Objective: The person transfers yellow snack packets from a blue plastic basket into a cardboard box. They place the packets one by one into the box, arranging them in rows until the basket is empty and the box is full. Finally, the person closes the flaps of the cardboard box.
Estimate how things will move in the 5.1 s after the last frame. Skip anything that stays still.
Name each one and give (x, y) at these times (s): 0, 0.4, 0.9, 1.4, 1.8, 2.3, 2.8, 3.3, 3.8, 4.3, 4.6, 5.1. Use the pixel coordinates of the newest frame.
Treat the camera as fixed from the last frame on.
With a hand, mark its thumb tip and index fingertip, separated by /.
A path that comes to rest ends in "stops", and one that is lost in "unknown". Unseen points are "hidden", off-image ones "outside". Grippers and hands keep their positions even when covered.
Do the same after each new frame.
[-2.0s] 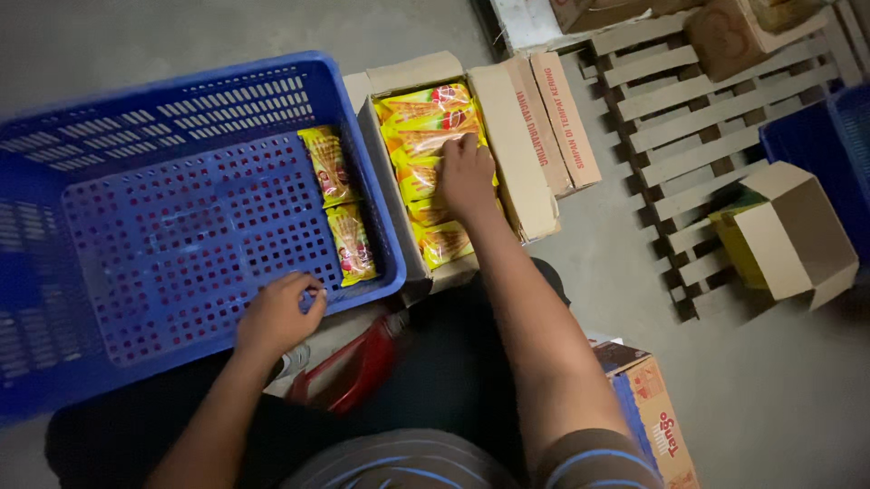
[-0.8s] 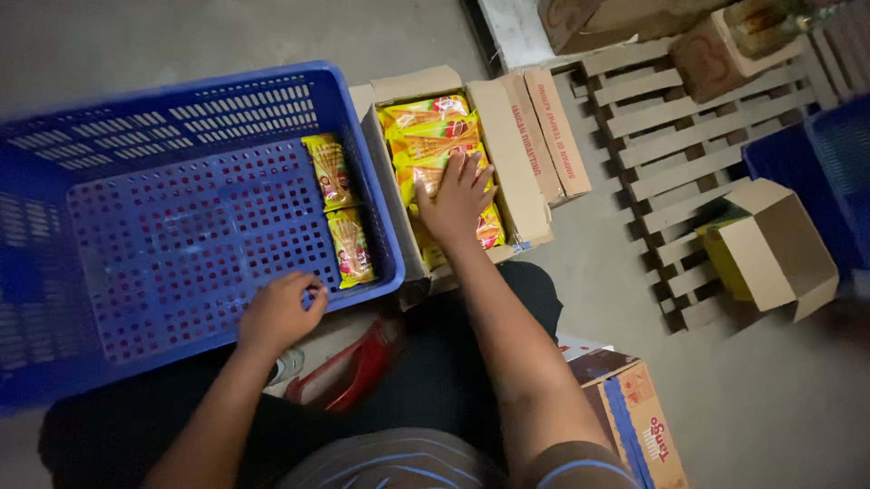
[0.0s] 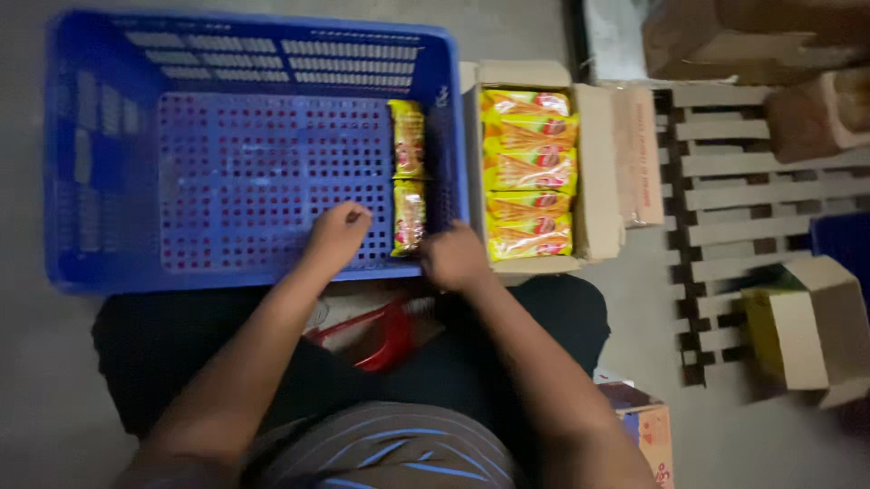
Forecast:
yellow snack packet: (408, 217) (408, 217) (414, 219) (409, 208) (385, 147) (399, 219) (465, 269) (551, 223) (534, 216) (526, 215) (525, 213) (532, 204)
left hand: (369, 217)/(371, 218) (397, 185)/(397, 195) (415, 214)/(403, 188) (410, 193)/(400, 179) (354, 141)/(340, 124) (356, 226)/(342, 209) (442, 277)/(443, 250) (386, 257)/(381, 242) stops
right hand: (425, 260)/(428, 259) (426, 260)/(437, 265) (430, 265)/(439, 267) (428, 262)/(440, 267) (432, 261)/(441, 266) (470, 262)/(456, 259) (479, 279)/(482, 252) (552, 237)/(548, 210) (521, 208)/(542, 185) (492, 199)/(555, 190) (486, 199)/(554, 187) (460, 209)/(504, 176)

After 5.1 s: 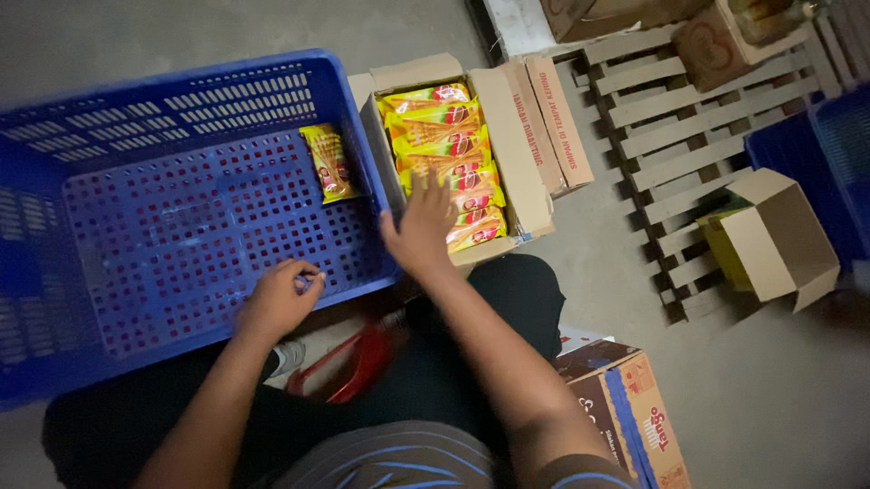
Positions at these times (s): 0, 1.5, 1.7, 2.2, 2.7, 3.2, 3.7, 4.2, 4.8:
yellow snack packet: (330, 163) (333, 169) (323, 150) (335, 212) (456, 246) (453, 236) (459, 233) (467, 233) (467, 233)
left hand: (319, 277)/(318, 275) (338, 180)/(342, 187) (331, 169)/(330, 174) (343, 249)/(331, 236) (433, 309)/(426, 288) (439, 306)/(425, 288) (449, 306)/(435, 287) (446, 309)/(441, 293) (460, 302)/(448, 281)
right hand: (385, 217)/(418, 174) (384, 233)/(393, 204) (384, 231)/(394, 201) (385, 219)/(380, 197) (458, 260)/(470, 226) (460, 232)/(449, 221) (430, 233)/(457, 194) (496, 230)/(505, 214) (524, 240)/(527, 246)

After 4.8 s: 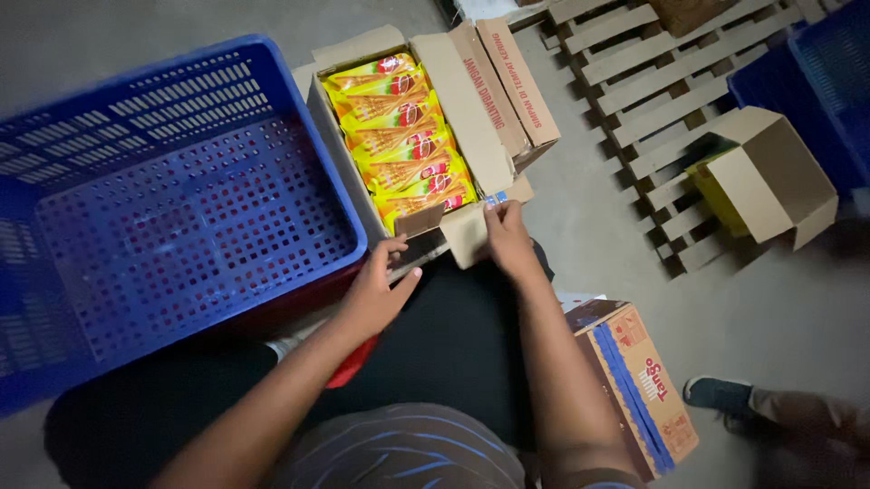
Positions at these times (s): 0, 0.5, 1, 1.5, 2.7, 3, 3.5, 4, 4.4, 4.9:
cardboard box with red lettering: (401, 147) (400, 144) (393, 141) (401, 148) (400, 148) (404, 146) (398, 142) (388, 142) (398, 139) (433, 127)
left hand: (417, 270)/(406, 251) (413, 268)/(404, 217) (405, 224)/(400, 189) (361, 97)/(338, 64) (388, 128)/(378, 97) (401, 129)/(387, 85) (429, 188)/(405, 145) (411, 192)/(405, 156) (425, 179)/(425, 151) (400, 129)/(357, 116)
right hand: (486, 204)/(493, 211) (427, 242)/(422, 196) (414, 203)/(406, 164) (382, 192)/(385, 149) (383, 196)/(384, 154) (436, 176)/(449, 150) (497, 167)/(509, 147) (420, 175)/(426, 166) (432, 168)/(427, 138) (471, 150)/(465, 120)

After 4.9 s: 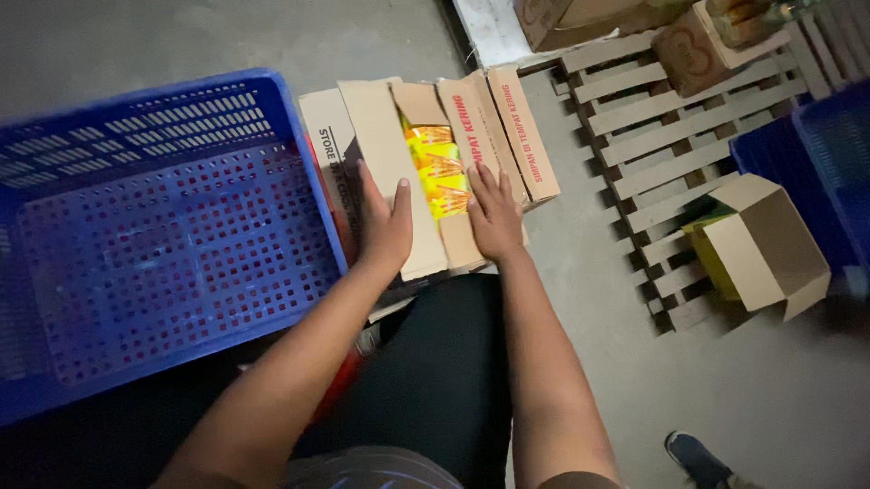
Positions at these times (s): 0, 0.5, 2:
cardboard box with red lettering: (435, 177) (405, 184) (398, 192)
left hand: (401, 178)/(360, 159) (433, 223)/(417, 184) (258, 307)/(260, 304)
right hand: (471, 202)/(468, 171) (429, 224)/(418, 189) (286, 307)/(320, 306)

